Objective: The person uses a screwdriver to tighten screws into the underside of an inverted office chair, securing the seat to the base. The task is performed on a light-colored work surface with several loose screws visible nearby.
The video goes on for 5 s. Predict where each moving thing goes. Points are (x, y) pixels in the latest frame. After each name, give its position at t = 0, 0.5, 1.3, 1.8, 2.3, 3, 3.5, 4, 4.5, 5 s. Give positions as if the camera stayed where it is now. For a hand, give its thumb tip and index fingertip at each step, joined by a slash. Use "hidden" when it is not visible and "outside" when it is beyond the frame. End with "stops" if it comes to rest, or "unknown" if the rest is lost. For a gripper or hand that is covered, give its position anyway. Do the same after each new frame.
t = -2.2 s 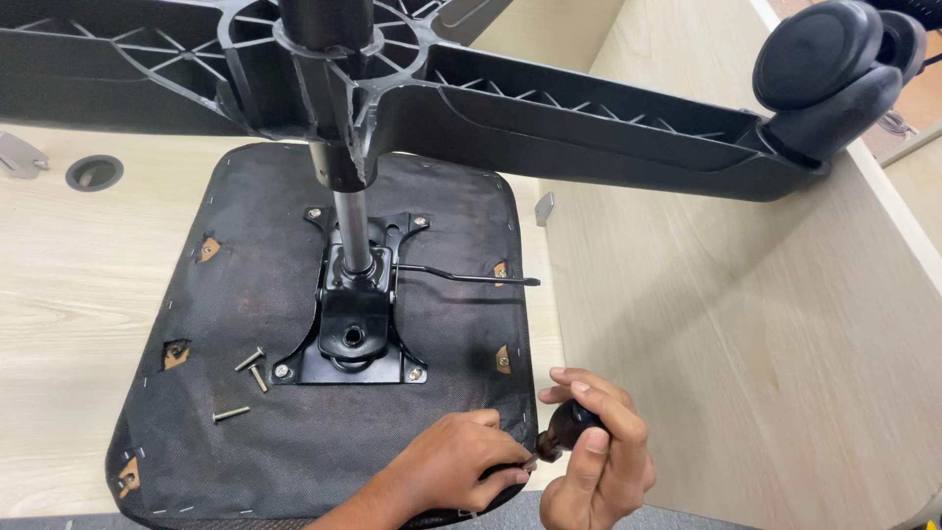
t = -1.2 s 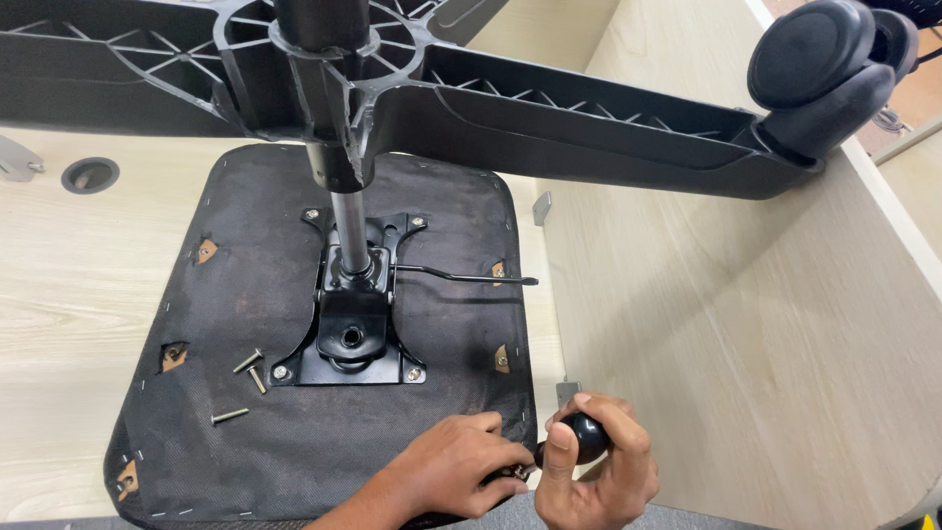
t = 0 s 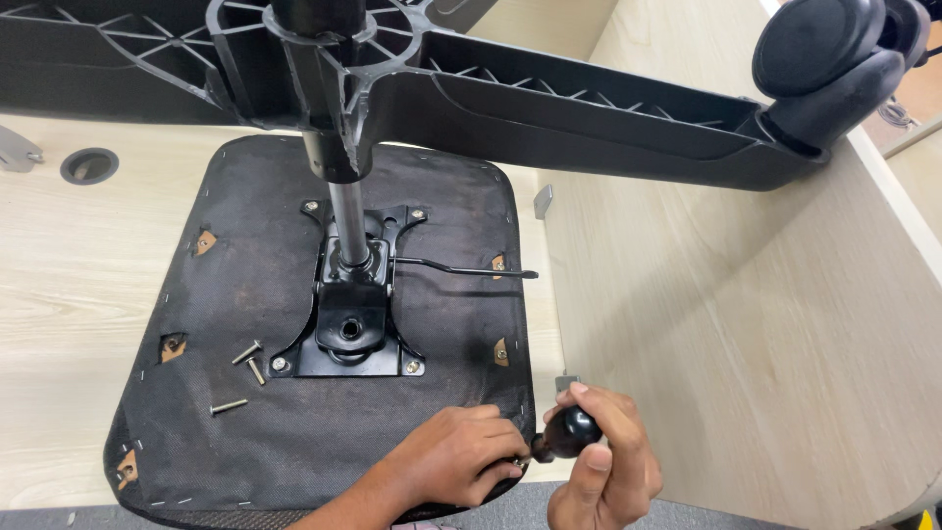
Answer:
black-handled screwdriver: (564, 434) (412, 477) (401, 468) (409, 434) (573, 288) (597, 313) (601, 374) (612, 392) (596, 403) (606, 424)
left hand: (517, 476)/(519, 458) (492, 489)/(492, 454) (489, 480)/(487, 460) (487, 483)/(486, 460) (520, 469)/(527, 460) (527, 480)/(512, 456) (526, 479)/(516, 456) (522, 475)/(521, 459) stops
right hand: (601, 432)/(588, 391) (443, 413)/(445, 405) (384, 509)/(428, 446) (387, 461)/(431, 432) (565, 293)/(549, 314) (602, 307)/(567, 317) (580, 362)/(601, 360) (591, 383)/(628, 366) (571, 382)/(627, 373) (580, 385)/(636, 395)

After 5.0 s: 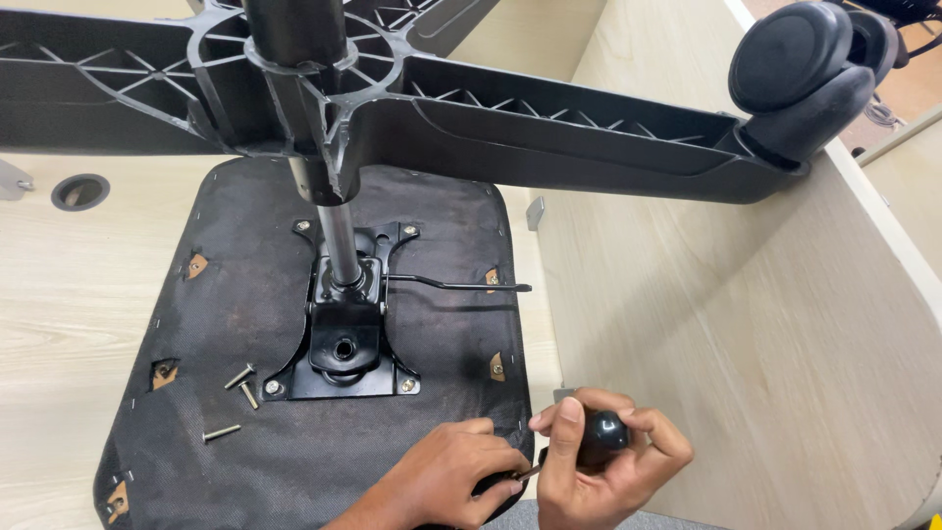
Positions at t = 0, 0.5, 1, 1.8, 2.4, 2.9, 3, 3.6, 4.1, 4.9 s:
black-handled screwdriver: (595, 440) (566, 428) (567, 435) (557, 473) (563, 432) (572, 452) (570, 460) (552, 465) (566, 468) (565, 481)
right hand: (569, 401)/(624, 411) (543, 404)/(572, 389) (559, 428)/(581, 400) (575, 476)/(578, 440) (581, 414)/(592, 383) (539, 424)/(585, 416) (554, 444)/(587, 423) (573, 468)/(573, 431) (551, 451)/(579, 438) (576, 476)/(595, 446)

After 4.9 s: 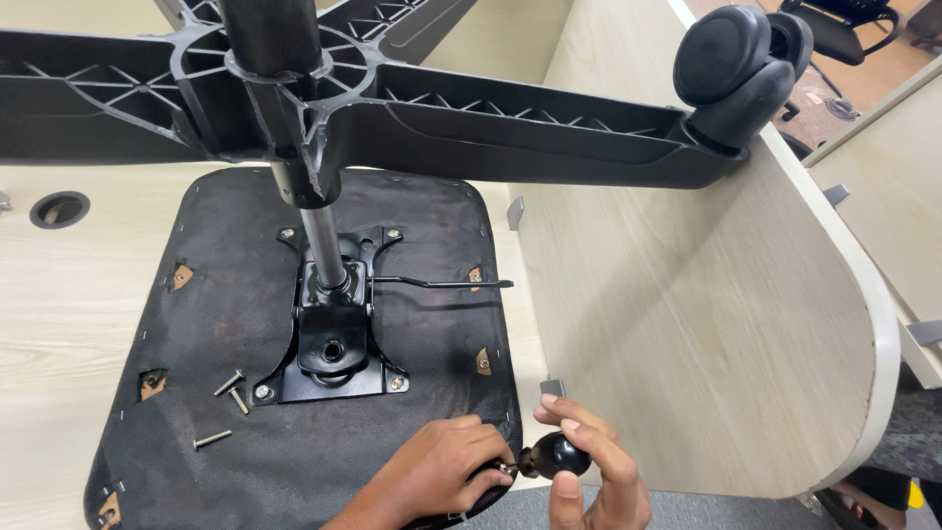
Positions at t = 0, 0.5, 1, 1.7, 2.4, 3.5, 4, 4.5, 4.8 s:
black-handled screwdriver: (549, 456) (542, 444) (546, 452) (537, 436) (536, 435) (542, 436) (548, 431) (539, 431) (547, 439)
right hand: (559, 451)/(576, 422) (546, 442)/(560, 417) (521, 431)/(551, 410) (535, 426)/(548, 401) (535, 426)/(546, 401) (556, 433)/(558, 400) (525, 411)/(555, 390) (541, 423)/(550, 394) (523, 415)/(550, 392)

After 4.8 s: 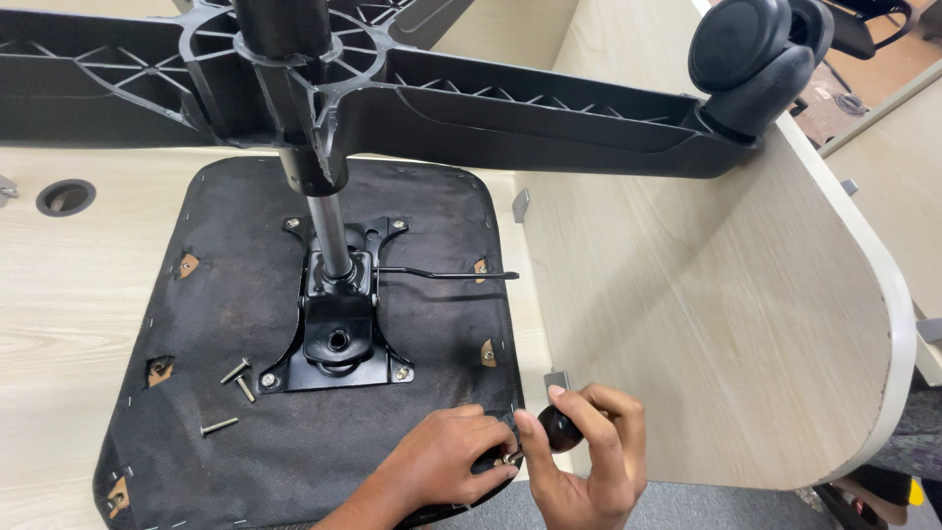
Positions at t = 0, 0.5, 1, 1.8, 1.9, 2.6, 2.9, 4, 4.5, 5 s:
black-handled screwdriver: (555, 430) (542, 422) (549, 417) (547, 427) (546, 423) (548, 423) (549, 426) (551, 419) (549, 419) (557, 410)
right hand: (531, 406)/(559, 383) (567, 422)/(556, 387) (532, 406)/(565, 382) (567, 422)/(565, 392) (556, 419)/(566, 387) (565, 420)/(564, 383) (550, 414)/(564, 383) (554, 404)/(566, 368) (575, 417)/(567, 381) (544, 394)/(567, 367)

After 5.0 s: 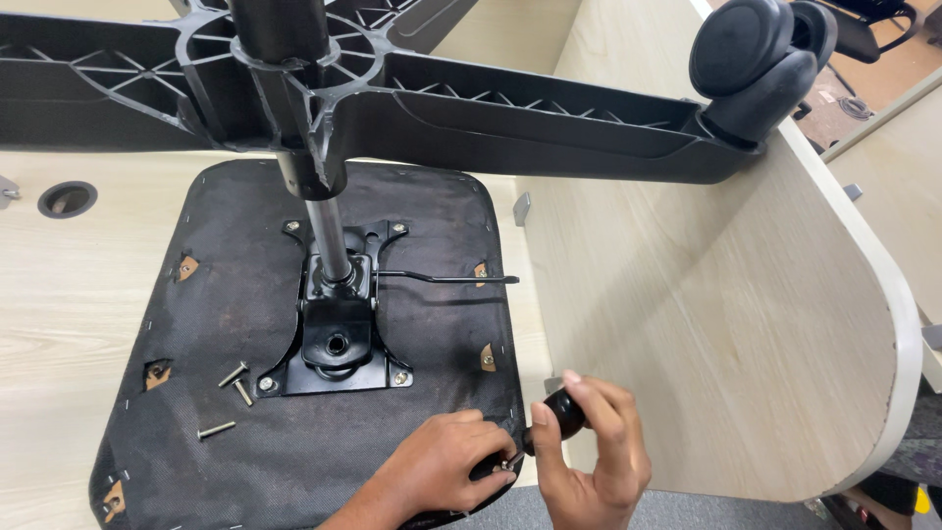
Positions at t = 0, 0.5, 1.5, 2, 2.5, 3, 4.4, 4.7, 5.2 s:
right hand: (543, 401)/(566, 374) (545, 405)/(558, 378) (567, 423)/(561, 386) (568, 417)/(560, 379) (545, 401)/(561, 374) (544, 404)/(559, 374) (569, 424)/(568, 394) (551, 412)/(561, 383) (568, 415)/(565, 381)

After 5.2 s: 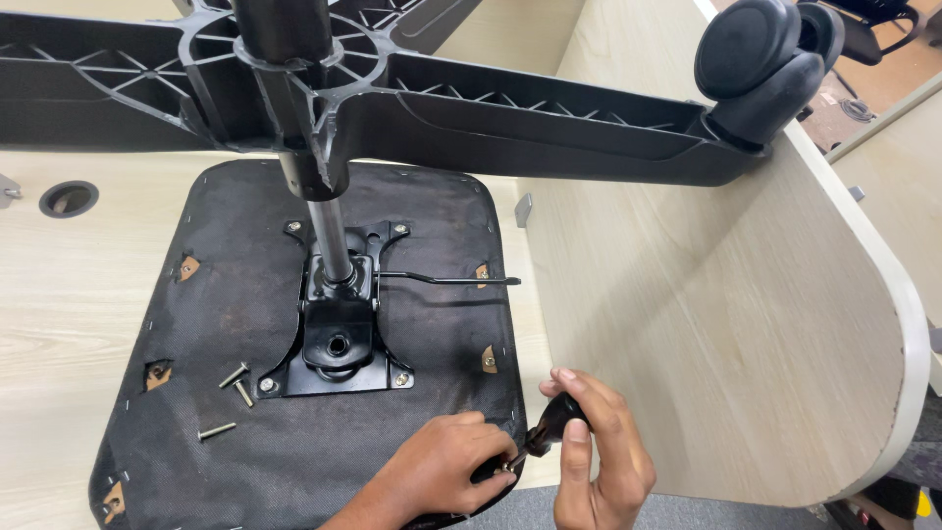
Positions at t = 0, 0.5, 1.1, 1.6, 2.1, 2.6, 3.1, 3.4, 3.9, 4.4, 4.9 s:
right hand: (571, 419)/(568, 385) (563, 407)/(565, 377) (552, 415)/(569, 381) (572, 425)/(567, 388) (573, 424)/(569, 383) (555, 402)/(562, 373) (545, 398)/(571, 374) (554, 412)/(564, 382) (543, 398)/(563, 370) (548, 398)/(564, 372) (568, 415)/(570, 376)

